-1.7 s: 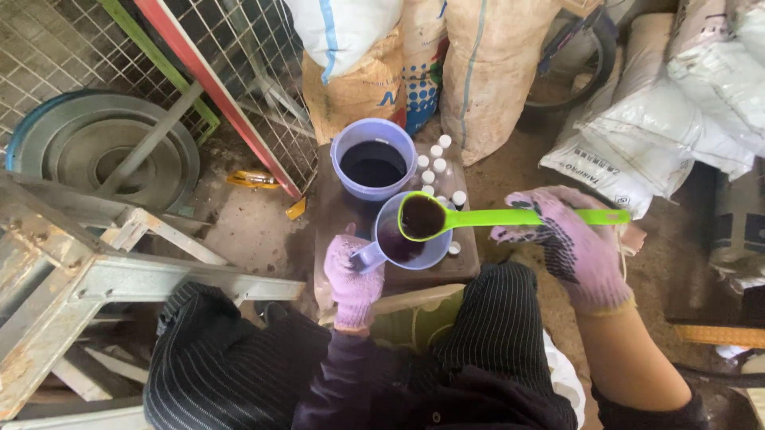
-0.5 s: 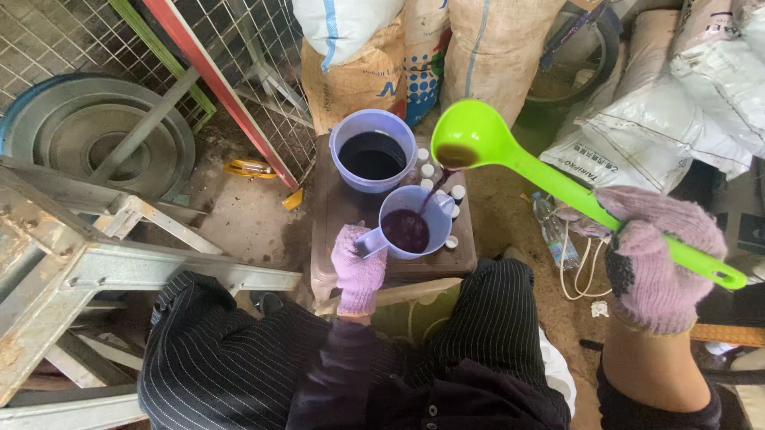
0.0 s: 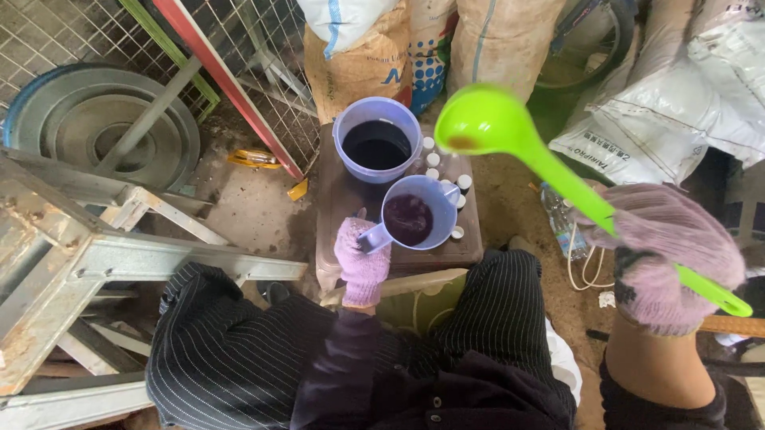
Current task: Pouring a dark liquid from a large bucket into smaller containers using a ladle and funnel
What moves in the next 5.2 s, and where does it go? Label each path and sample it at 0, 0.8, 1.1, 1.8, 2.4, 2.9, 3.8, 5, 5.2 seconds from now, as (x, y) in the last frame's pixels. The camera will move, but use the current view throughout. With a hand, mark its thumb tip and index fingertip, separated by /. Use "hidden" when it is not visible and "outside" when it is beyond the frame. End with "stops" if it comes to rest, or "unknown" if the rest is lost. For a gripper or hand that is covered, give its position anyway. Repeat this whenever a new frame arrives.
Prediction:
green plastic ladle: (562, 182) (439, 226) (465, 216) (520, 195) (545, 188) (558, 178) (542, 197) (405, 130) (382, 138)
lavender measuring jug: (416, 215) (402, 217) (408, 212) (412, 216) (414, 215) (417, 214) (412, 210) (366, 201) (369, 202)
left hand: (353, 220)/(362, 217) (393, 232)/(383, 238) (383, 224)/(375, 233) (382, 224)/(370, 222) (382, 224)/(372, 227) (370, 229)/(376, 237) (381, 223)/(373, 235) (348, 225)/(336, 227) (352, 232)/(341, 235)
right hand: (634, 265)/(590, 237) (447, 245)/(436, 236) (482, 224)/(476, 213) (587, 192)/(559, 184) (624, 205)/(612, 199) (641, 246)/(622, 240) (571, 253)/(578, 229) (406, 135)/(409, 123) (378, 123)/(385, 126)

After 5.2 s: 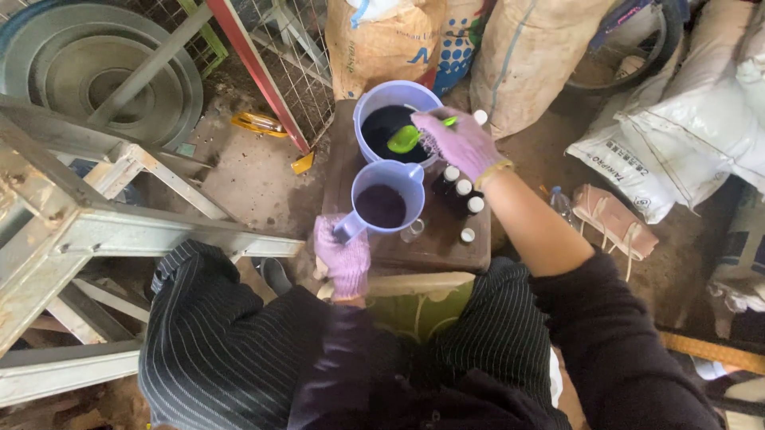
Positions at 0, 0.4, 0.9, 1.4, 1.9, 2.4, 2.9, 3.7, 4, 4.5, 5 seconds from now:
green plastic ladle: (414, 134) (414, 123) (409, 115) (406, 127) (406, 120) (402, 126) (402, 125) (400, 128) (401, 124) (400, 133) (402, 131)
lavender measuring jug: (385, 197) (396, 206) (396, 199) stops
right hand: (413, 118)/(418, 119) (391, 121)/(400, 114) (390, 109)/(392, 110) (391, 123)/(397, 124) (390, 117)/(395, 119) (386, 124)/(387, 122) (389, 123)/(397, 126) (387, 126)/(395, 127) (390, 124)/(394, 120) (390, 134)/(390, 135) (391, 131)/(395, 130)

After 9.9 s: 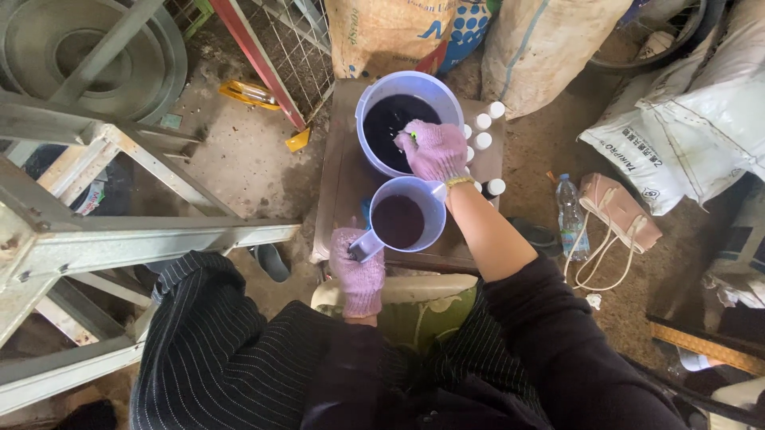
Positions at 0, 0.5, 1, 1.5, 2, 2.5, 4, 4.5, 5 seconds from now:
green plastic ladle: (412, 137) (414, 134) (417, 130) (416, 130) (418, 132) (423, 128) stops
left hand: (362, 239)/(357, 257) (358, 240)/(356, 258) (355, 239)/(354, 256) (354, 238)/(355, 253) (350, 240)/(353, 254) (364, 235)/(362, 241) (384, 230)/(374, 239) stops
right hand: (401, 135)/(407, 136) (394, 130)/(399, 127) (397, 123)/(402, 118) (398, 124)/(400, 117) (397, 124)/(405, 120) (404, 121)/(405, 115) stops

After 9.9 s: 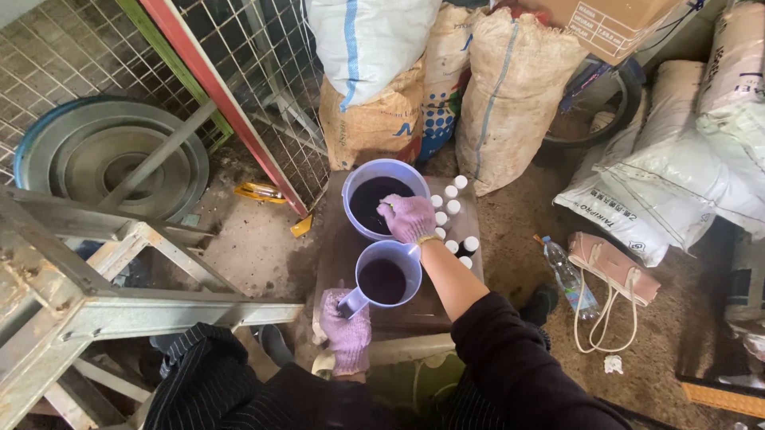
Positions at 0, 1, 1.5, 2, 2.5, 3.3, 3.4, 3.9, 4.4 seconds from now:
green plastic ladle: (392, 209) (391, 205) (387, 202) (390, 202) (392, 201) (391, 205) (391, 204) (389, 202) (421, 201)
right hand: (379, 206)/(382, 203) (377, 200)/(380, 195) (383, 181)/(387, 178) (377, 191)/(384, 197) (378, 200)/(385, 202) (376, 201)/(388, 204) (374, 201)/(388, 201) (386, 183)/(390, 192) (467, 180)/(471, 188)

